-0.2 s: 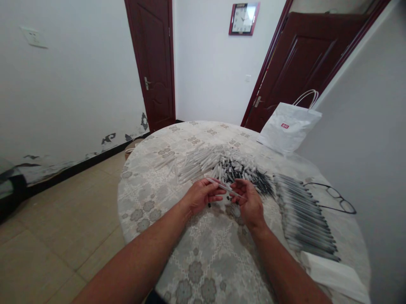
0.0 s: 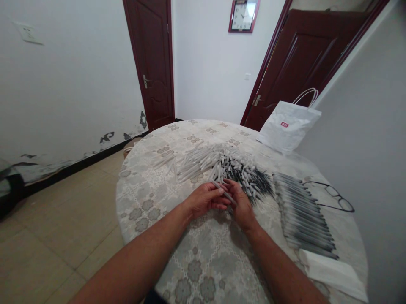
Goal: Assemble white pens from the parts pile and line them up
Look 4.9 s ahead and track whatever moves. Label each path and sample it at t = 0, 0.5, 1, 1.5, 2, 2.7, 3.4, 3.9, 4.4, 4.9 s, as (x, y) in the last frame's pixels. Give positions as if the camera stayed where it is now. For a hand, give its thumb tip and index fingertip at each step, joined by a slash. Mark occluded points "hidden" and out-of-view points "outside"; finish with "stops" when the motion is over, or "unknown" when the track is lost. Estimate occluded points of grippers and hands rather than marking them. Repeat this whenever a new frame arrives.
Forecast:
translucent white pen barrel: (221, 190) (198, 170) (200, 173) (210, 177) (210, 178) (211, 179) stops
small pen tip: hidden hidden (213, 197) (225, 184) (226, 185) (226, 187) hidden hidden hidden hidden
left hand: (225, 191)/(229, 189) (196, 167)/(199, 168) (204, 170)/(202, 171) (215, 178)/(211, 178) (216, 180)/(212, 179) (218, 182)/(213, 180) stops
right hand: (238, 187)/(226, 181) (220, 199)/(215, 195) (215, 200)/(213, 200) (227, 188)/(227, 186) (227, 189)/(227, 186) (229, 188)/(226, 192) (230, 189)/(227, 198) stops

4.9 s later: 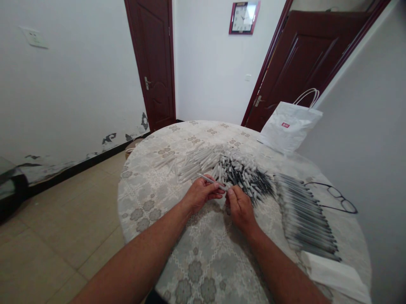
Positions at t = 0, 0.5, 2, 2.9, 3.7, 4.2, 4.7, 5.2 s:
translucent white pen barrel: (213, 182) (213, 182) (236, 172) (239, 176) (252, 175) (239, 185) (233, 185) (228, 186)
left hand: (220, 184)/(215, 183) (220, 184)/(215, 183) (209, 184)/(210, 185) (210, 188)/(213, 185) (232, 212)/(232, 210) (222, 190)/(221, 188) (216, 180)/(218, 176) (215, 178)/(214, 176)
right hand: (230, 191)/(228, 198) (230, 191)/(228, 196) (246, 183)/(243, 181) (248, 184)/(245, 181) (258, 180)/(255, 180) (256, 193)/(254, 190) (252, 193)/(249, 190) (243, 197)/(240, 192)

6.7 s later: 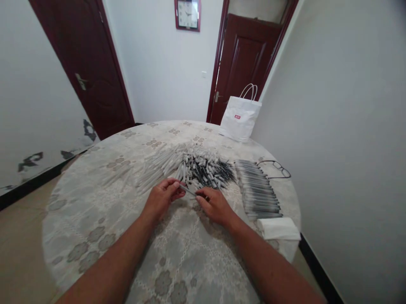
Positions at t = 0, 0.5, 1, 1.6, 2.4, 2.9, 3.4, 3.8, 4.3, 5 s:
translucent white pen barrel: (188, 191) (243, 172) (254, 171) hidden hidden hidden hidden hidden hidden hidden
translucent white pen barrel: hidden hidden hidden hidden hidden (163, 184) (163, 190) (155, 178) (157, 179) (167, 181)
thin black pen refill: hidden hidden hidden hidden (205, 183) (211, 178) (212, 176) (203, 194) (188, 198) (190, 188)
left hand: (179, 183)/(181, 182) (192, 196)/(193, 197) (191, 197)/(192, 198) (179, 189)/(182, 187) (167, 193)/(166, 188) (163, 189)/(162, 188) (166, 181)/(166, 178) (162, 179)/(162, 173) (157, 174)/(162, 176) (162, 175)/(167, 178)
right hand: (198, 198)/(195, 196) (239, 175)/(237, 174) (256, 173)/(255, 172) (217, 187)/(220, 186) (204, 186)/(204, 184) (211, 181)/(210, 177) (216, 178)/(214, 174) (202, 193)/(202, 195) (187, 205)/(187, 207) (196, 197)/(194, 193)

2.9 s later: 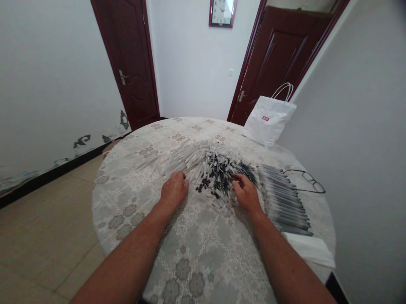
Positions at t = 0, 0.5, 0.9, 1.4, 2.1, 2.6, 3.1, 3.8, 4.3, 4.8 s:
translucent white pen barrel: (186, 176) (187, 181) (182, 169) (184, 170) (194, 173) (199, 178) (209, 191) (191, 172) (191, 173) (197, 177)
thin black pen refill: (233, 177) (235, 175) (227, 192) (210, 193) (211, 184) (212, 184) hidden hidden hidden hidden
left hand: (186, 181)/(185, 179) (191, 173)/(191, 171) (189, 171)/(188, 165) (184, 165)/(188, 168) (190, 167)/(193, 170) (199, 173)/(200, 175) (208, 184)/(209, 189) (189, 168)/(190, 171) (190, 169)/(191, 172) (200, 175)/(200, 176)
right hand: (234, 181)/(232, 176) (240, 178)/(238, 174) (226, 190)/(225, 193) (209, 199)/(208, 202) (217, 193)/(215, 190) (221, 191)/(215, 184) (213, 199)/(217, 199) (219, 197)/(216, 195) (223, 192)/(222, 192) (223, 189)/(221, 189)

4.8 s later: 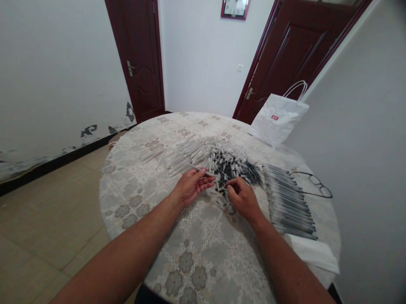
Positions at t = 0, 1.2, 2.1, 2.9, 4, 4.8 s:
translucent white pen barrel: (204, 172) (208, 175) (206, 176) (209, 180) stops
left hand: (206, 170)/(206, 172) (214, 178)/(214, 176) (215, 180)/(216, 178) (217, 182)/(217, 181) stops
right hand: (229, 186)/(227, 186) (222, 185)/(222, 183) (224, 185)/(223, 184) (226, 186)/(224, 192) (225, 188)/(224, 189) (226, 187)/(224, 195)

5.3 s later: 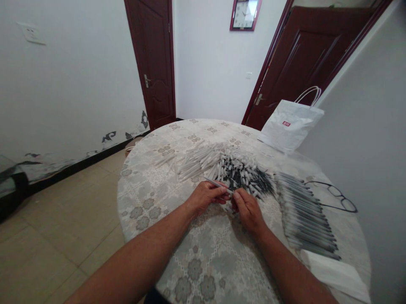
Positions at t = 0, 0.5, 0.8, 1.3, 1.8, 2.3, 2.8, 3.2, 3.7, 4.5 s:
translucent white pen barrel: (219, 186) (219, 185) (224, 184) (226, 185) (241, 176) (235, 181) (229, 182) (226, 186) (227, 184) (223, 186)
left hand: (228, 189)/(227, 188) (228, 190)/(228, 190) (220, 180)/(220, 181) (224, 186)/(224, 185) (224, 199)/(226, 198) (214, 177)/(212, 174) (215, 178)/(215, 174) (213, 175)/(211, 173) stops
right hand: (236, 195)/(234, 204) (236, 194)/(234, 203) (240, 191)/(237, 203) (239, 192)/(237, 190) (250, 187)/(248, 184) (245, 191)/(241, 188) (242, 192)/(238, 189) (241, 194)/(237, 191) (241, 193)/(238, 190) (233, 197)/(230, 191)

